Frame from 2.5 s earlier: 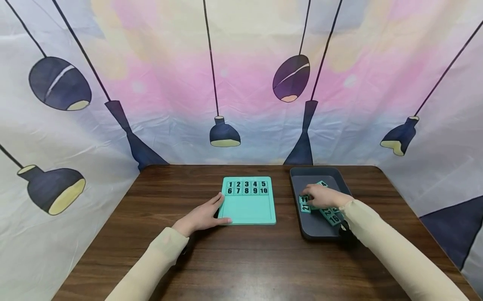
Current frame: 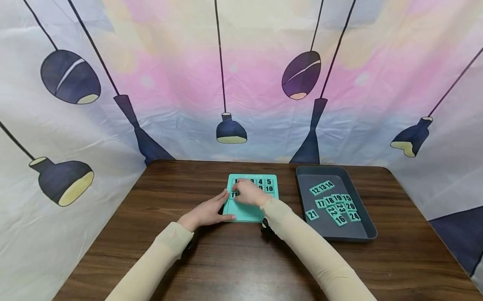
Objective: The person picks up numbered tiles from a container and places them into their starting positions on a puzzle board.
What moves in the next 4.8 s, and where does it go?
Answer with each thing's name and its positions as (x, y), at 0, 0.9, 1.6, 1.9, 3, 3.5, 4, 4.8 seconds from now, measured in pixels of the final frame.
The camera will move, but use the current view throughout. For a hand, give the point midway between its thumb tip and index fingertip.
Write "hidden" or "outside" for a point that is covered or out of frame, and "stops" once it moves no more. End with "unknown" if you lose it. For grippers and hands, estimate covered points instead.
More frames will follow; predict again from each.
teal number tile 12: (315, 191) (315, 191) (315, 191) (315, 191) (289, 175) (260, 188) (244, 197) (243, 196)
right hand: (226, 196) (284, 171) (311, 190) (310, 192) (283, 176) (253, 188) (238, 198) (242, 189)

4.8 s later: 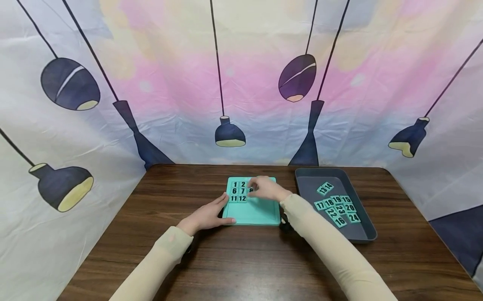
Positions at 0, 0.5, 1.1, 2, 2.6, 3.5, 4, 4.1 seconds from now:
teal number tile 13: (322, 190) (322, 190) (322, 190) (319, 189) (290, 174) (251, 197) stops
right hand: (241, 192) (271, 171) (304, 173) (313, 190) (283, 175) (242, 199) (243, 197) (246, 194)

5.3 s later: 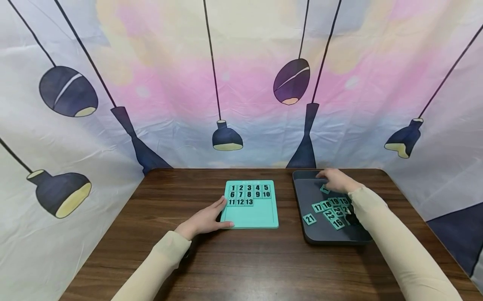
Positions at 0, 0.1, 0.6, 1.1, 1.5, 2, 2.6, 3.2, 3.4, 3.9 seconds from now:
teal number tile 14: (325, 189) (325, 189) (325, 190) (324, 189) (317, 180) (292, 177) (271, 185) (261, 202) stops
right hand: (316, 181) (317, 183) (320, 190) (318, 190) (311, 181) (287, 178) (264, 186) (253, 201) (251, 204) (249, 204)

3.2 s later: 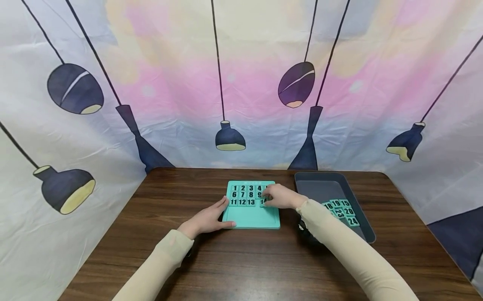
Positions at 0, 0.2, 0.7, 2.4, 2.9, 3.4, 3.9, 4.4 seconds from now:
teal number tile 15: (345, 202) (345, 202) (345, 202) hidden (343, 201) (336, 192) (305, 185) (274, 196)

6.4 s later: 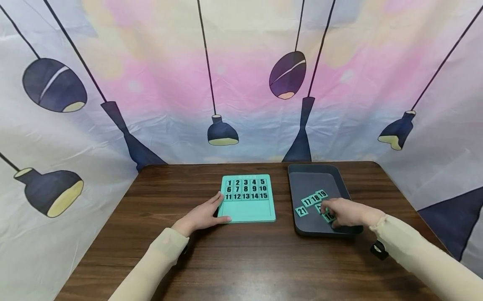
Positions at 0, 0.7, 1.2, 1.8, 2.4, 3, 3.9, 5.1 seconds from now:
teal number tile 16: (328, 217) (326, 211) (317, 204) (309, 187) (262, 185) (234, 207) (227, 205) (228, 205)
right hand: (320, 222) (318, 214) (312, 206) (302, 189) (255, 187) (227, 208) (220, 207) (300, 200)

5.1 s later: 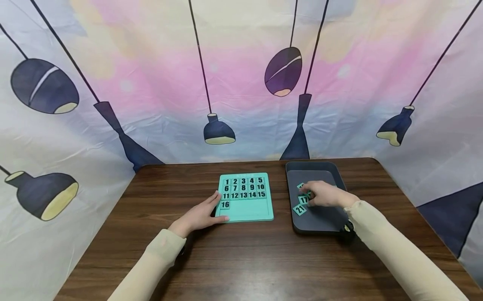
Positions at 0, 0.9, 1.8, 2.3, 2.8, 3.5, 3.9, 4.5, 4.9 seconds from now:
teal number tile 17: (303, 200) (307, 190) (249, 202) (237, 205) stops
right hand: (297, 198) (302, 190) (243, 203) (230, 207) (225, 205) (251, 182) (288, 170) (296, 180) (294, 183)

